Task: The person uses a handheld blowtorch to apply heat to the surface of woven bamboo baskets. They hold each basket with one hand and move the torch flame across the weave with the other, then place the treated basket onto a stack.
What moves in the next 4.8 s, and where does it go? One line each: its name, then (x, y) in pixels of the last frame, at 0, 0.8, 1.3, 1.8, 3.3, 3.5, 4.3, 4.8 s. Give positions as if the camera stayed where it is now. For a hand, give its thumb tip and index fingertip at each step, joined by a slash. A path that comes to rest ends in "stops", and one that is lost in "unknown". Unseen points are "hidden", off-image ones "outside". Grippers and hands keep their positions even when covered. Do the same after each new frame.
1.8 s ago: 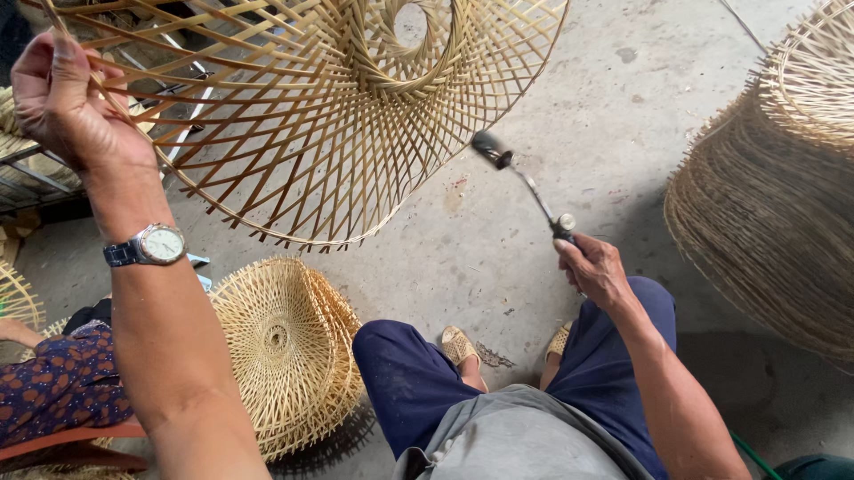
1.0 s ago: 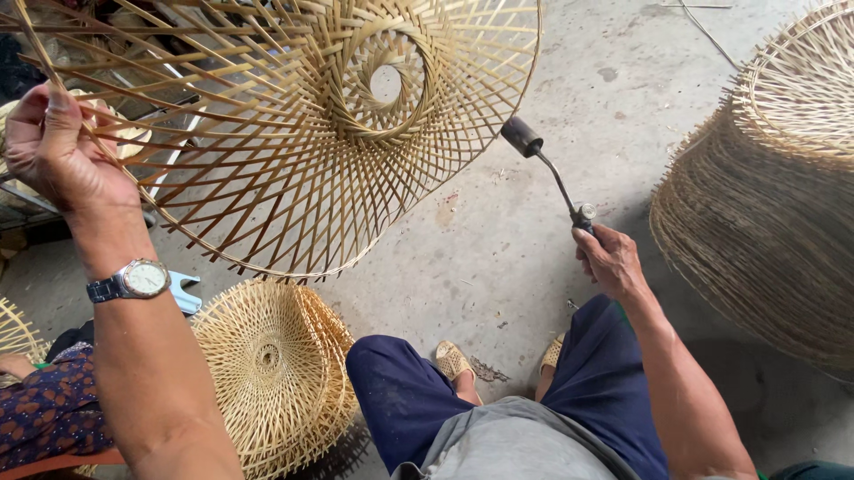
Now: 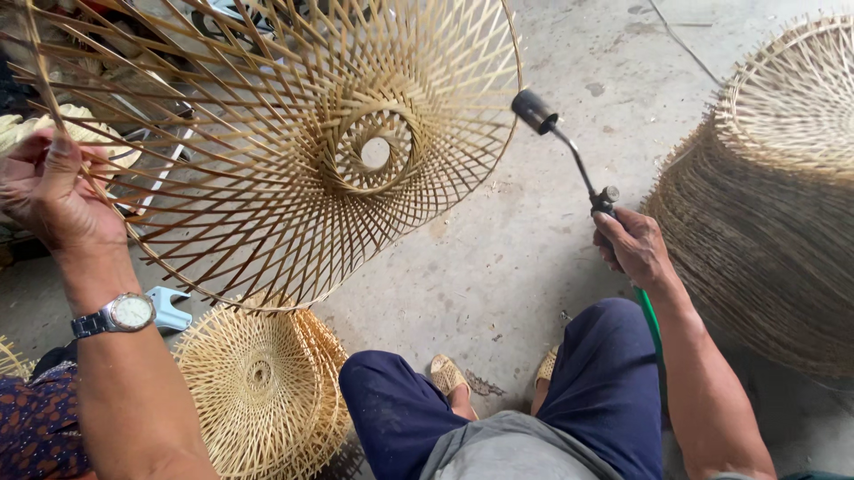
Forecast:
woven bamboo basket: (320, 137) (324, 145) (330, 149) (335, 151) (344, 140) (340, 140) (355, 140) (374, 144)
handheld gas blowtorch: (578, 163) (571, 161) (578, 135) (579, 131) (530, 191) (510, 212) (506, 173) (472, 166)
left hand: (70, 144)/(66, 149) (89, 150)/(78, 153) (106, 158)/(83, 148) (120, 161)/(97, 153) (130, 137)/(114, 128) (123, 129)/(108, 125) (161, 104)/(148, 106) (200, 89)/(185, 89)
right hand: (599, 215)/(597, 234) (608, 208)/(614, 228) (612, 184)/(620, 212) (613, 182)/(618, 208) (571, 249)/(573, 262) (557, 258)/(557, 260) (535, 243)/(537, 241) (510, 240)/(516, 226)

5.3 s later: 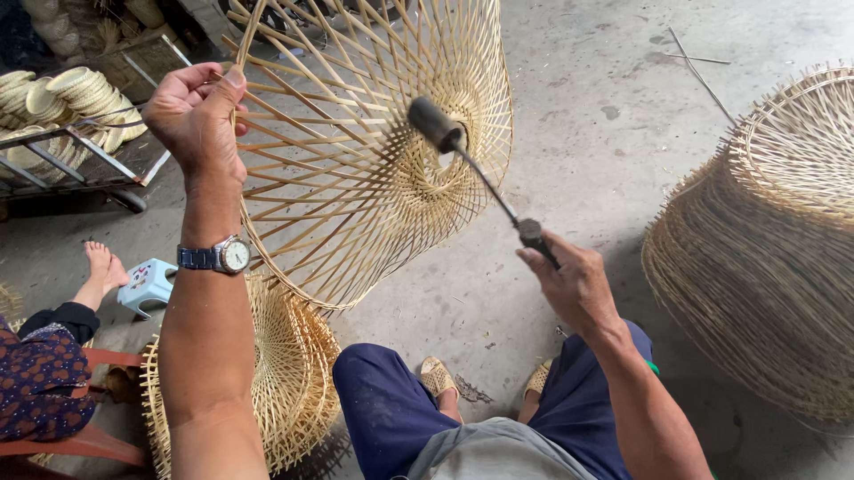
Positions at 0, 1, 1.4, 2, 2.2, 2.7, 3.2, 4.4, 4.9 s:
woven bamboo basket: (387, 140) (375, 120) (381, 119) (390, 116) (393, 115) (393, 114) (376, 119) (371, 101) (393, 122)
handheld gas blowtorch: (490, 187) (486, 207) (480, 209) (472, 197) (473, 194) (465, 190) (523, 185) (528, 213) (591, 168)
left hand: (235, 68)/(221, 69) (172, 54)/(161, 55) (187, 55)/(174, 53) (206, 52)/(193, 53) (213, 54)/(201, 55) (211, 60)/(197, 58) (180, 64)/(166, 64) (148, 68)/(135, 70) (170, 80)/(159, 80)
right hand: (527, 250)/(533, 240) (527, 269)/(529, 273) (517, 276)/(521, 271) (515, 262)/(525, 250) (510, 266)/(519, 250) (505, 266)/(512, 246) (549, 254)/(550, 247) (552, 266)/(553, 281) (610, 231)/(604, 248)

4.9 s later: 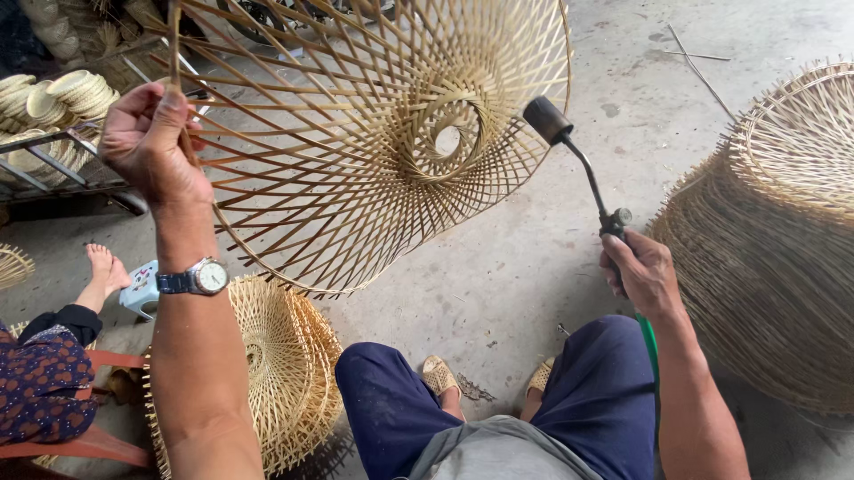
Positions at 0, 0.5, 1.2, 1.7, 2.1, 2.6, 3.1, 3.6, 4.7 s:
woven bamboo basket: (394, 131) (420, 128) (448, 149) (432, 228) (430, 257) (447, 284) (431, 286) (466, 284) (418, 246)
handheld gas blowtorch: (590, 176) (482, 223) (504, 209) (573, 152) (536, 194) (500, 226) (475, 229) (585, 188) (503, 208)
left hand: (175, 91)/(164, 91) (246, 68)/(236, 64) (346, 96)/(336, 90) (407, 180)/(399, 169) (418, 221)/(411, 207) (476, 280)/(472, 268) (520, 282)/(510, 276) (446, 225)/(433, 227) (357, 162)/(361, 155)
right hand: (609, 237)/(603, 255) (536, 288)/(535, 282) (546, 270)/(553, 284) (576, 231)/(596, 220) (555, 260)/(570, 251) (535, 276)/(550, 261) (519, 279)/(529, 266) (598, 263)/(616, 265) (533, 262)/(541, 261)

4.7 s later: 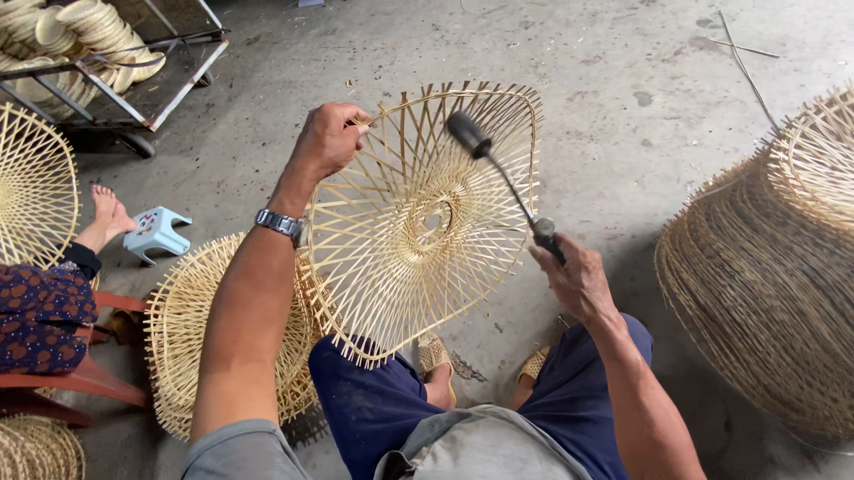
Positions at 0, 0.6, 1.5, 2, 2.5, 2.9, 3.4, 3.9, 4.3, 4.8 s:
woven bamboo basket: (420, 220) (427, 228) (468, 167) (479, 159) (462, 162) (450, 156) (450, 158) (428, 148) (423, 142) (431, 147)
handheld gas blowtorch: (511, 189) (534, 203) (520, 195) (581, 142) (652, 112) (609, 125) (625, 94) (649, 156) (653, 168) (598, 162)
left hand: (365, 127)/(369, 119) (377, 131)/(366, 131) (358, 74)/(348, 77) (349, 79)/(342, 81) (314, 92)/(307, 93) (289, 98)/(284, 102) (291, 101)/(286, 105) (250, 104)/(246, 113) (239, 102)/(236, 113) (249, 103)/(247, 115)
right hand: (536, 247)/(544, 246) (558, 264)/(564, 265) (552, 258)/(559, 249) (591, 228)/(592, 223) (642, 195)/(642, 204) (616, 207)/(617, 203) (623, 181)/(623, 184) (655, 217)/(660, 233) (651, 232)/(651, 250) (605, 229)/(609, 245)

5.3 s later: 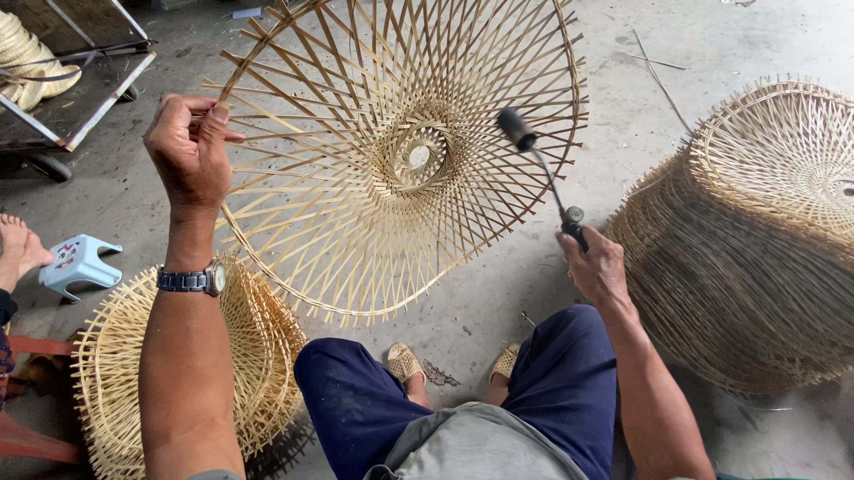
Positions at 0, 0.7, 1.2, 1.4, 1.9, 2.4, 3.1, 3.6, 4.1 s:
woven bamboo basket: (407, 149) (413, 155) (411, 157) (416, 159) (434, 153) (439, 143) (422, 135) (409, 135) (404, 139)
handheld gas blowtorch: (550, 179) (530, 178) (509, 182) (505, 176) (491, 192) (500, 197) (522, 211) (545, 236) (609, 159)
left hand: (224, 101)/(221, 110) (235, 107)/(230, 115) (237, 112)/(235, 120) (247, 111)/(243, 117) (261, 104)/(257, 109) (260, 95)/(259, 99) (213, 98)/(212, 103) (188, 104)/(190, 111) (191, 109)/(192, 119)
right hand: (563, 236)/(569, 246) (545, 239)/(552, 240) (527, 247)/(534, 242) (519, 244)/(528, 240) (509, 257)/(518, 250) (517, 260)/(524, 249) (542, 268)/(549, 261) (558, 286)/(563, 292) (607, 223)/(611, 236)

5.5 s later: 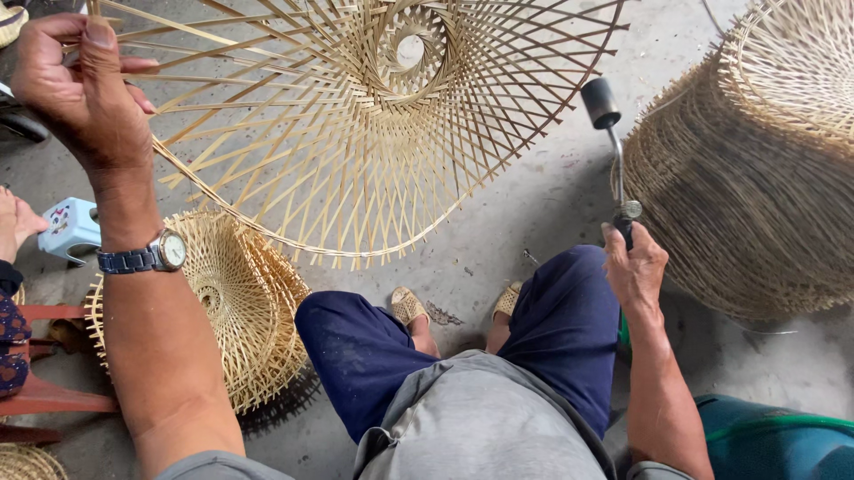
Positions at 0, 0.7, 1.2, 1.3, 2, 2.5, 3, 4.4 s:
woven bamboo basket: (380, 87) (374, 83) (385, 77) (388, 75) (415, 76) (440, 78) (448, 84) (464, 103)
handheld gas blowtorch: (619, 163) (567, 191) (548, 203) (536, 211) (501, 237) (495, 226) (528, 208) (517, 200)
left hand: (104, 39)/(106, 38) (85, 16)/(98, 6) (74, 4)/(69, 10) (73, 4)/(67, 9) unknown
right hand: (607, 231)/(611, 244) (569, 244)/(575, 259) (557, 254)/(566, 273) (554, 259)/(563, 277) (533, 290)/(546, 306) (525, 282)/(533, 298) (548, 255)/(555, 278) (539, 258)/(543, 277)

